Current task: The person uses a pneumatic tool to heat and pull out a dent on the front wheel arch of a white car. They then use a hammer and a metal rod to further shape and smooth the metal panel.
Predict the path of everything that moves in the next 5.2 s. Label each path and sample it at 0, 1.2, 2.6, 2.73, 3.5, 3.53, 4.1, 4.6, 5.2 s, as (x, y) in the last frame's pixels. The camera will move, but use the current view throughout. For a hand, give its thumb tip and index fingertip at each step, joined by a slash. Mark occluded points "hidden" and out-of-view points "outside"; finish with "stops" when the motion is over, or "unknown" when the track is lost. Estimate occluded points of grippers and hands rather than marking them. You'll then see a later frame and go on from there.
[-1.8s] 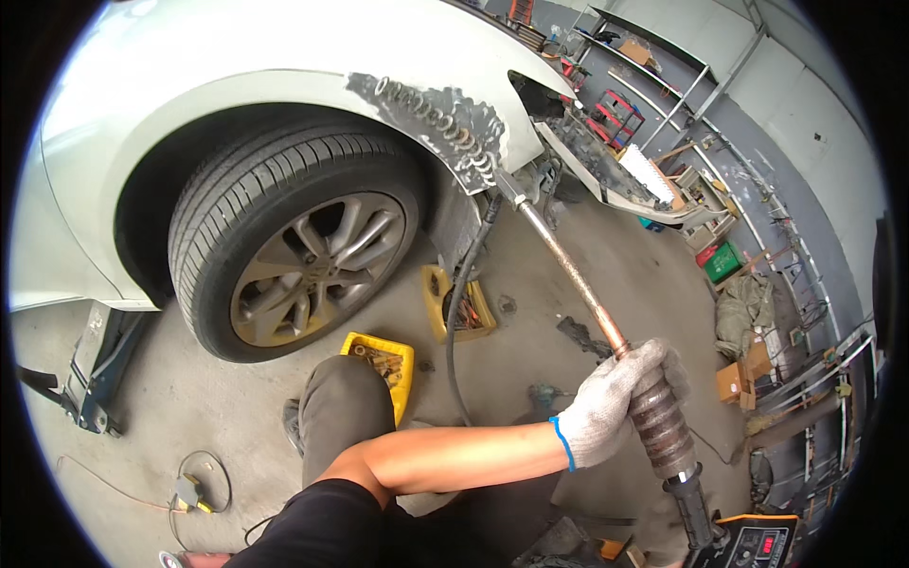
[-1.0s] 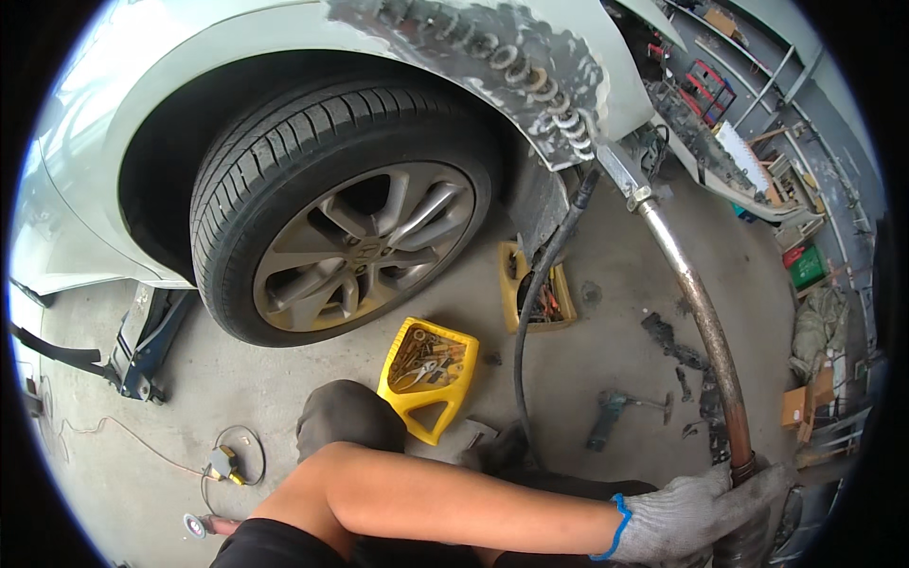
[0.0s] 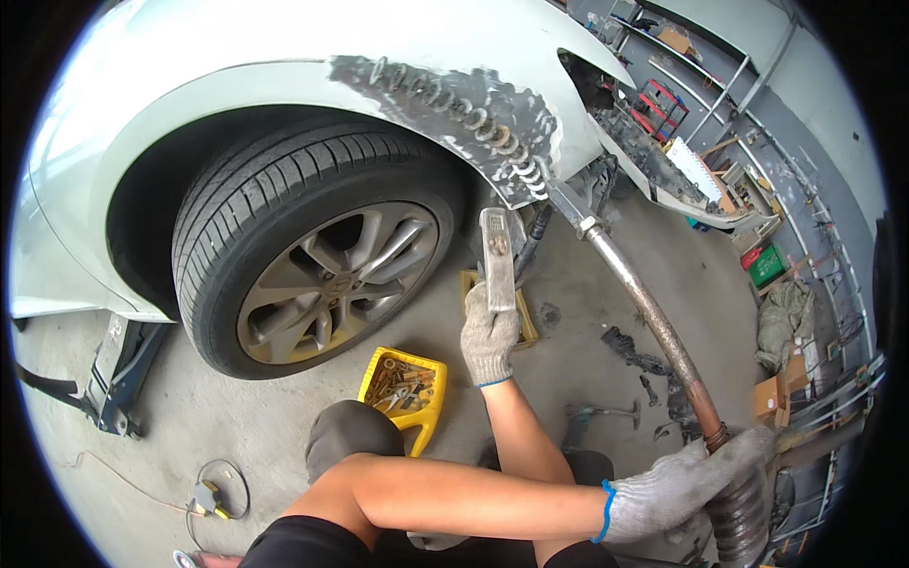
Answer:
slide hammer dent puller: (699, 400) (679, 394) (681, 399) (682, 400) (681, 401) (684, 402) (693, 409) (674, 351) (667, 369)
steel body hammer: (497, 277) (482, 262) (447, 259) (438, 236) (482, 270) (487, 261) (461, 264) (436, 298) (434, 284)
left hand: (755, 429)/(736, 453) (712, 488)/(736, 449) (687, 508)/(744, 445) (694, 507)/(749, 443) (721, 486)/(739, 451) (728, 486)/(738, 455) (711, 428)/(726, 448) (709, 377)/(707, 411) (672, 432)/(670, 441)
right hand: (466, 287)/(471, 285) (459, 260)/(453, 258) (439, 254)/(443, 260) (434, 248)/(439, 255) (467, 270)/(466, 279) (468, 273)/(467, 281) (453, 281)/(433, 294) (490, 257)/(467, 268) (500, 241)/(473, 253)

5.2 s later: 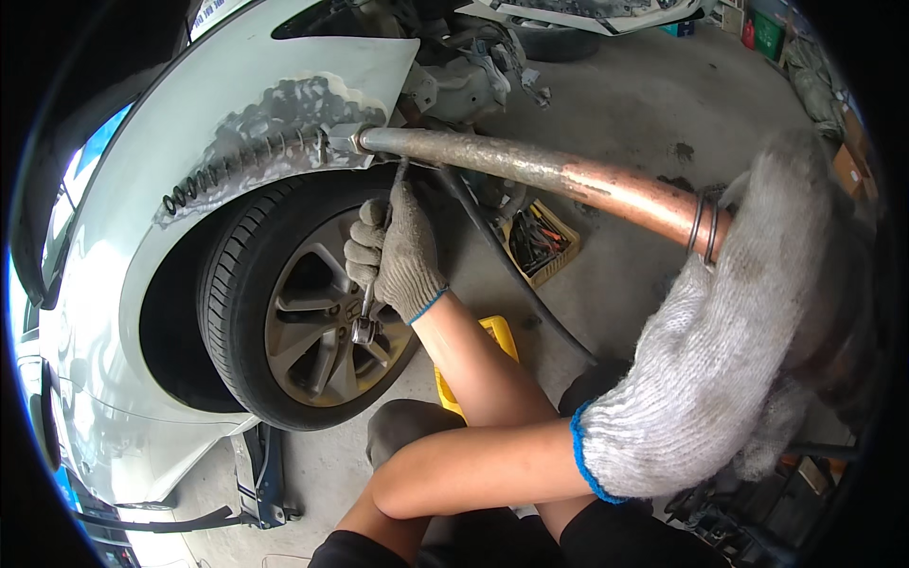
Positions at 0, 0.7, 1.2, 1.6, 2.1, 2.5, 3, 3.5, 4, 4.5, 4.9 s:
slide hammer dent puller: (660, 209) (659, 224) (671, 220) (680, 208) (682, 235) (658, 234) (662, 230) (674, 227) (670, 225) (680, 219) (686, 220)
steel body hammer: (375, 273) (384, 275) (397, 252) (424, 257) (419, 274) (365, 158) (344, 145) (359, 145) (355, 132) (333, 143) (306, 164)
left hand: (707, 304)/(730, 309) (718, 322)/(729, 299) (732, 269)/(739, 229) (767, 207)/(781, 221) (768, 198)/(803, 267) (747, 216)/(774, 253) (751, 229)/(765, 237) (755, 218)/(770, 228) (750, 214)/(762, 231) (764, 217)/(779, 241) (771, 213)/(789, 241)
right hand: (412, 193)/(389, 223) (430, 186)/(402, 224) (423, 189)/(405, 235) (423, 272)/(416, 299) (421, 289)/(429, 305) (320, 267)/(352, 278) (361, 176)/(368, 222) (352, 183)/(366, 221) (354, 192)/(353, 201) (348, 203)/(347, 221) (324, 202)/(337, 221)

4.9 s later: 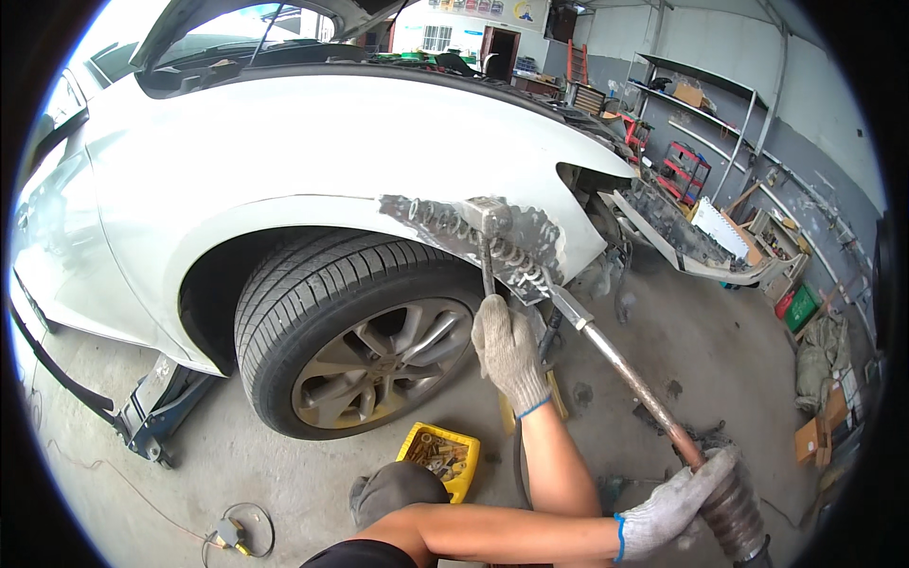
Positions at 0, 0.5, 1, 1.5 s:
steel body hammer: (487, 261) (504, 241) (530, 247) (533, 256)
right hand: (483, 301)/(474, 317) (505, 282)/(486, 328) (519, 283)/(492, 313) (526, 289)/(507, 329)

